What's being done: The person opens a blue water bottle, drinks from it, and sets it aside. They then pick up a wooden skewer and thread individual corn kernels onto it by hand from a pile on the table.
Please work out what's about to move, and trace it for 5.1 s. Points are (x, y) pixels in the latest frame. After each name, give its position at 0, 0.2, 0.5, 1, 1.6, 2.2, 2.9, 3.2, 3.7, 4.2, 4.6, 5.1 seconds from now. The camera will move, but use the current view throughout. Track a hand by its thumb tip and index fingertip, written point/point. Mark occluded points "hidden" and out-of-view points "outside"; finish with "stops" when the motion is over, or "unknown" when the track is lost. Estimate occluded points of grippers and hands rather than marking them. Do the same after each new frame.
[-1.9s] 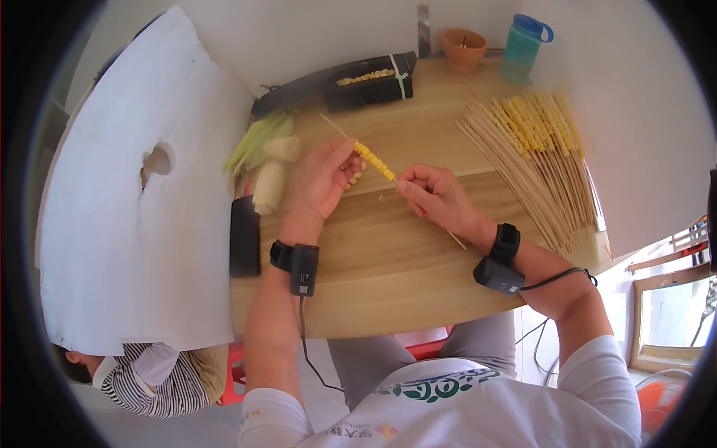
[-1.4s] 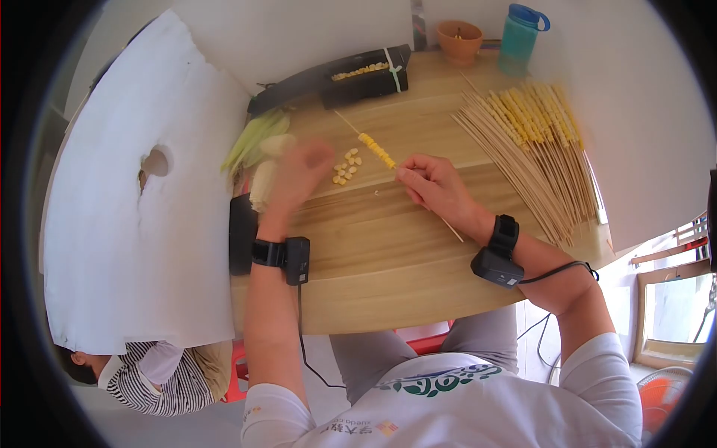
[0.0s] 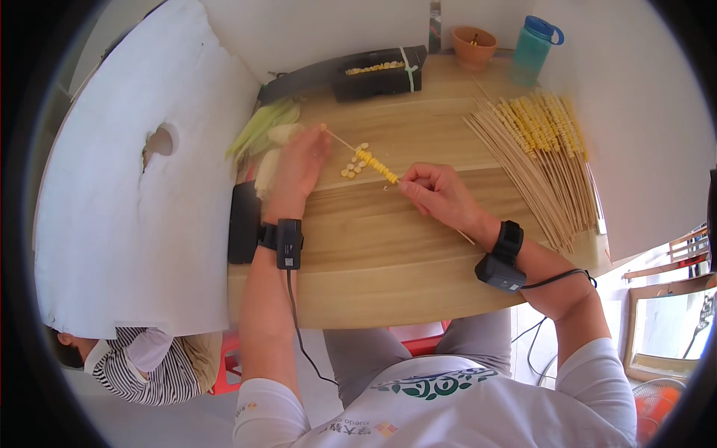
wooden skewer with corn kernels: (397, 181) (397, 181) (396, 181) (397, 180) (399, 179) (398, 179) (399, 177) (399, 175) (401, 173) stops
yellow corn kernel: (324, 127) (324, 126) (323, 126) (325, 127) (326, 126) (323, 126) (340, 129) (346, 131) (360, 136) hidden hidden hidden
left hand: (313, 129)/(318, 127) (314, 129)/(318, 127) (314, 129)/(318, 126) (315, 129)/(320, 125) (316, 128)/(321, 124) (312, 127)/(320, 124) (331, 130)/(338, 128) (339, 130)/(349, 128) (352, 135)/(361, 132) (352, 134)/(360, 131) (360, 153)/(359, 146) (352, 141)/(349, 141)

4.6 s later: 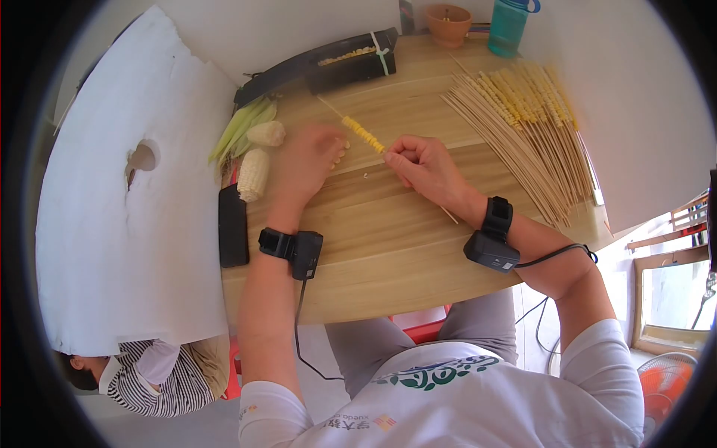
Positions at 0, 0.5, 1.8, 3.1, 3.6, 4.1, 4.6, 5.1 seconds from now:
wooden skewer with corn kernels: (384, 152) (381, 155) (376, 166) stops
left hand: (338, 143)/(336, 136) (327, 132)/(325, 132) (302, 128)/(303, 121) (301, 128)/(303, 120) (305, 128)/(304, 121) stops
right hand: (389, 157)/(392, 166) (385, 160)/(389, 169) (381, 170)/(387, 176) (384, 171)/(390, 178) unknown

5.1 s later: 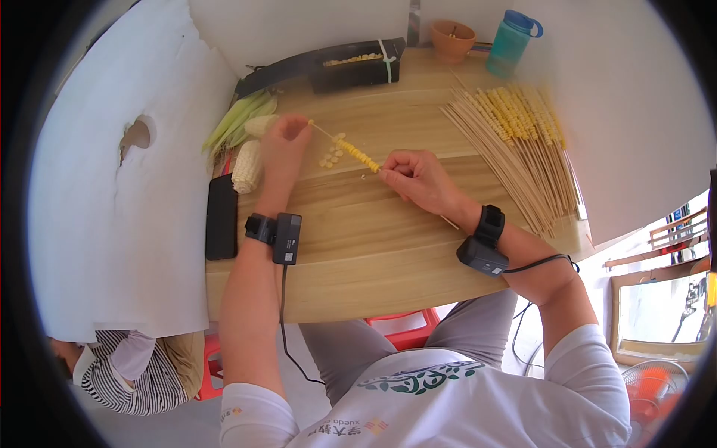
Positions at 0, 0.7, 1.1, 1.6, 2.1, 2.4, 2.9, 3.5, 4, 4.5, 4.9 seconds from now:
wooden skewer with corn kernels: (379, 170) (380, 168) (383, 164) (385, 161) (387, 156) (386, 159) (384, 164) (380, 169) stops
yellow corn kernel: (311, 122) (326, 125) (344, 130) hidden hidden hidden hidden hidden hidden hidden hidden
yellow corn kernel: hidden hidden hidden hidden hidden hidden (315, 130) (303, 120) stops
left hand: (307, 129)/(306, 121) (322, 133)/(321, 124) (339, 138)/(338, 129) (334, 135)/(335, 125) (332, 139)/(334, 128) (331, 143)/(332, 135) (313, 132)/(312, 127) (300, 124)/(299, 119) stops
right hand: (383, 174)/(386, 182) (384, 173)/(389, 182) (385, 168)/(389, 175) (386, 163)/(390, 172) (390, 161)/(392, 170) (389, 162)/(392, 169) (386, 167)/(388, 172) (383, 173)/(385, 180) stops

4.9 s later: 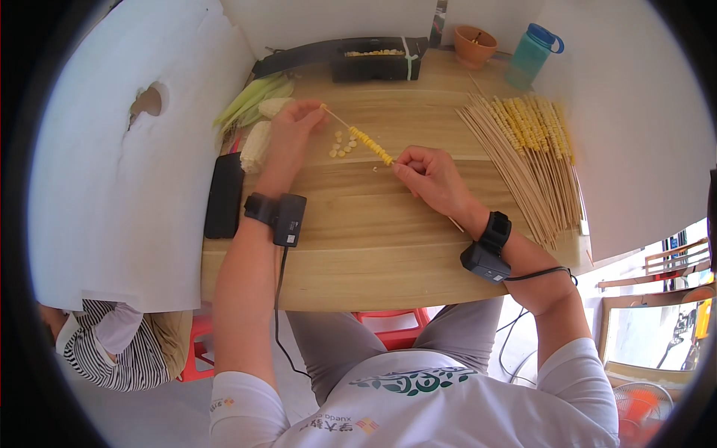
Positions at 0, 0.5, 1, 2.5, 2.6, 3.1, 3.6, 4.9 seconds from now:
left hand: (320, 110)/(321, 104) (323, 111)/(321, 106) (323, 113)/(321, 109) (337, 118)/(341, 107) (322, 111)/(322, 100) (241, 113)/(241, 105) (228, 188)/(214, 165) (243, 183)/(216, 152)

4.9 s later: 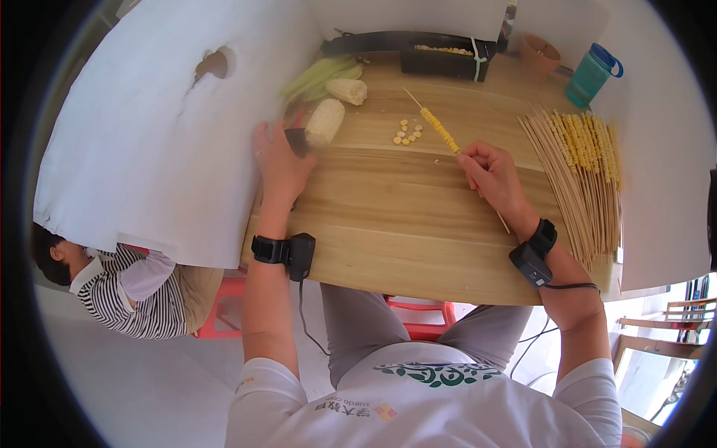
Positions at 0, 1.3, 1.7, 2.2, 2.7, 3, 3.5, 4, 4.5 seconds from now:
left hand: (305, 155)/(281, 120) (383, 132)/(376, 120) (401, 139)/(402, 125) (405, 145)/(406, 134) (398, 139)/(399, 133) (397, 139)/(396, 129) (395, 136)/(399, 130) (394, 132)/(394, 125) (394, 128)/(394, 119)

